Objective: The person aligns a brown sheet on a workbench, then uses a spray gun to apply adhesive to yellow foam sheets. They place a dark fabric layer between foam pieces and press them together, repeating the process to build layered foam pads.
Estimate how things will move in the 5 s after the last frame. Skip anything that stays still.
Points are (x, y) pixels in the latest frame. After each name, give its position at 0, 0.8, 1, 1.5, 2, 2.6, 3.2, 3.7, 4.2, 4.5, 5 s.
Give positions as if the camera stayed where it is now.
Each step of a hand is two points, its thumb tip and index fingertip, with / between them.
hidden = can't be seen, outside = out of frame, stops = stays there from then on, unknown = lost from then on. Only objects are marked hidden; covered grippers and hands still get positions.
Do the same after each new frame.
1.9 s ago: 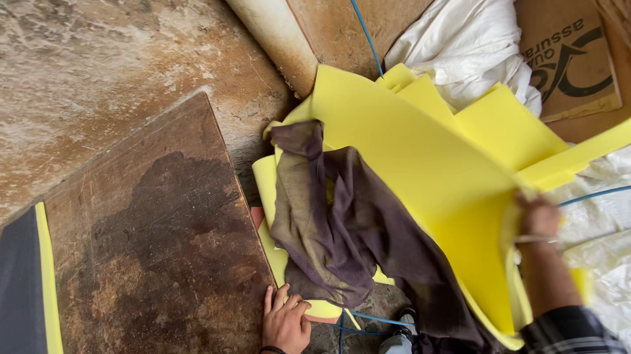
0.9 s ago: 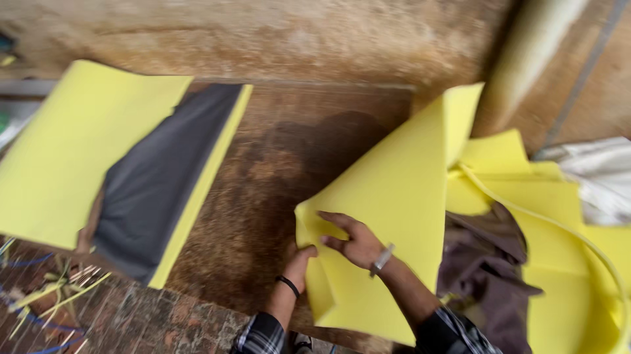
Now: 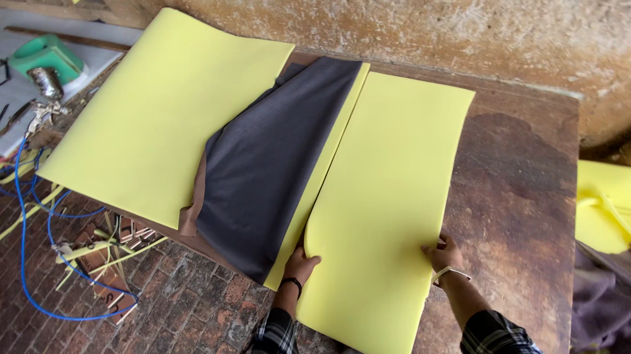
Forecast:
yellow foam sheet: (385, 206) (380, 180) (384, 181) (374, 182) (372, 172) (383, 173) (389, 162) (420, 190) stops
brown fabric sheet with dark grey backing: (271, 162) (271, 162) (271, 162) (271, 162) (271, 162) (271, 162) (271, 162) (271, 162) (268, 171) (281, 167) (336, 198)
left hand: (317, 258)/(311, 247) (301, 259)/(291, 247) (298, 272)/(285, 261) (284, 281)/(271, 288) (284, 280)/(271, 288) (332, 251)/(313, 230) (341, 241)/(329, 213) (319, 227)/(322, 208) (204, 218)/(175, 201) (263, 232)/(263, 235) (316, 270)/(318, 251)
right hand: (421, 242)/(435, 231) (420, 243)/(436, 234) (416, 241)/(434, 226) (422, 222)/(438, 214) (418, 224)/(435, 212) (416, 231)/(434, 217) (435, 249)/(455, 234) (353, 252)/(355, 229) (327, 275)/(324, 253) (320, 256)/(329, 247) (427, 319)/(435, 318)

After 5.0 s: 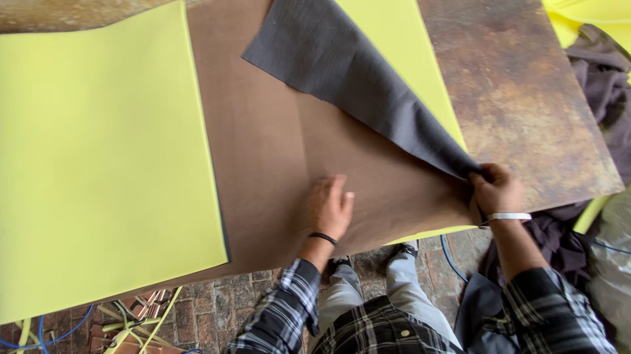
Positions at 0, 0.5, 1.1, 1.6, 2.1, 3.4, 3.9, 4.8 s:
yellow foam sheet: (404, 49) (404, 49) (404, 49) (404, 49) (382, 103) outside outside outside
brown fabric sheet with dark grey backing: (325, 128) (339, 138) (336, 135) (343, 127) (237, 147) (255, 64) stops
left hand: (356, 198)/(346, 182) (409, 200)/(401, 171) (456, 178)/(449, 155) (451, 170)/(430, 148) (156, 224)/(144, 226) (546, 171)/(530, 151) (540, 118)/(528, 97) (526, 96)/(505, 82)
right hand: (471, 172)/(475, 168) (467, 210)/(475, 199) (474, 206)/(484, 207) (443, 211)/(439, 203) (433, 174)/(459, 156) outside outside outside

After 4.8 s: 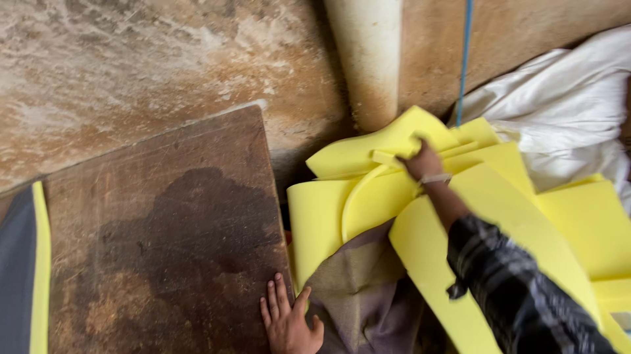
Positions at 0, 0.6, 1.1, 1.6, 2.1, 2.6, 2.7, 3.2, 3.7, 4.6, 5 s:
yellow foam sheet: (380, 146) (397, 151) (518, 201) hidden outside outside outside (118, 309) (162, 319) outside (41, 330)
left hand: (313, 320)/(304, 287) (312, 312)/(306, 283) (322, 307)/(316, 274) (343, 338)/(354, 317) outside outside/(382, 351) outside outside outside outside outside
right hand: (390, 154)/(417, 129) (461, 128)/(460, 128) unknown

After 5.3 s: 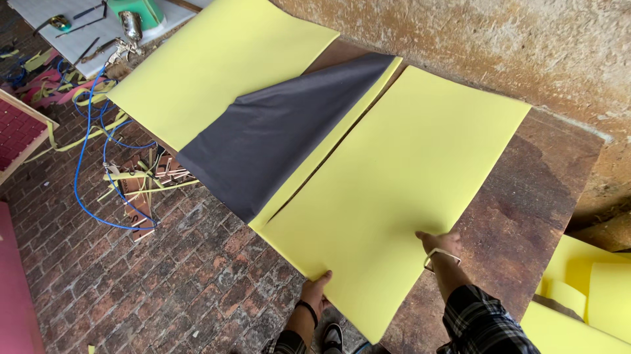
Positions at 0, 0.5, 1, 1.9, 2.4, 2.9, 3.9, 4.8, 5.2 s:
yellow foam sheet: (394, 187) (395, 182) (390, 175) (420, 212) (434, 193) (440, 186) (409, 209) stops
left hand: (326, 267)/(326, 267) (305, 265)/(298, 270) (298, 260)/(296, 264) (322, 194)/(321, 182) (373, 147)/(370, 122) (388, 116)/(387, 99) (387, 117)/(393, 104) (380, 109)/(389, 95) (365, 157)/(369, 137)
right hand: (415, 232)/(454, 234) (431, 226)/(437, 224) (426, 223)/(430, 219) (455, 262)/(467, 269) (493, 200)/(512, 209) (516, 184)/(524, 185) (411, 133)/(424, 121) (361, 150)/(374, 136) (360, 183)/(381, 173)

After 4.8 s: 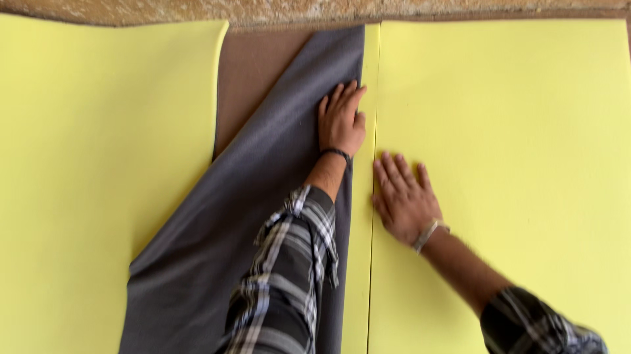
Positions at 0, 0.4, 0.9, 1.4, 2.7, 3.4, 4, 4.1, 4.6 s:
brown fabric sheet with dark grey backing: (242, 206) (242, 206) (242, 206) (242, 206) (302, 212) (388, 267) (356, 243) (357, 241) (358, 248)
left hand: (362, 109)/(364, 79) (388, 206)/(374, 168) (359, 311)/(342, 276) outside/(333, 336) (195, 312)/(176, 298) outside outside outside outside
right hand: (375, 197)/(379, 161) (410, 257)/(430, 222) (408, 320)/(429, 281) outside/(380, 348) outside outside outside outside outside

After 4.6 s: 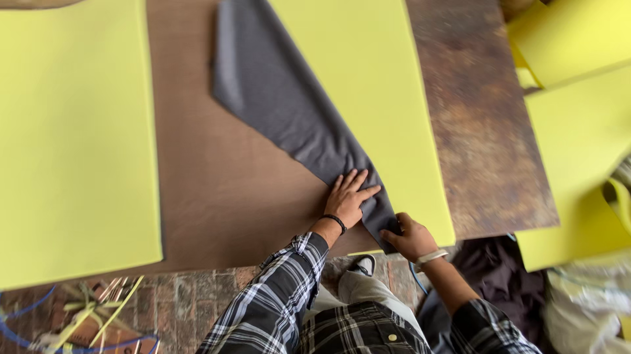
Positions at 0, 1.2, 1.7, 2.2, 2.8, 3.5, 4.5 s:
brown fabric sheet with dark grey backing: (281, 148) (222, 139) (197, 143) (187, 130) stops
left hand: (356, 199)/(377, 185) (150, 205)/(159, 198) (192, 220)/(193, 193) (287, 234)/(282, 201) (289, 161)/(271, 135) (286, 123)/(265, 102) (294, 114)/(276, 87)
right hand: (382, 230)/(395, 218) (340, 237)/(371, 218) (329, 233)/(349, 211) (303, 224)/(316, 195) (300, 248)/(304, 206) (307, 178)/(316, 158) (307, 159)/(320, 131)

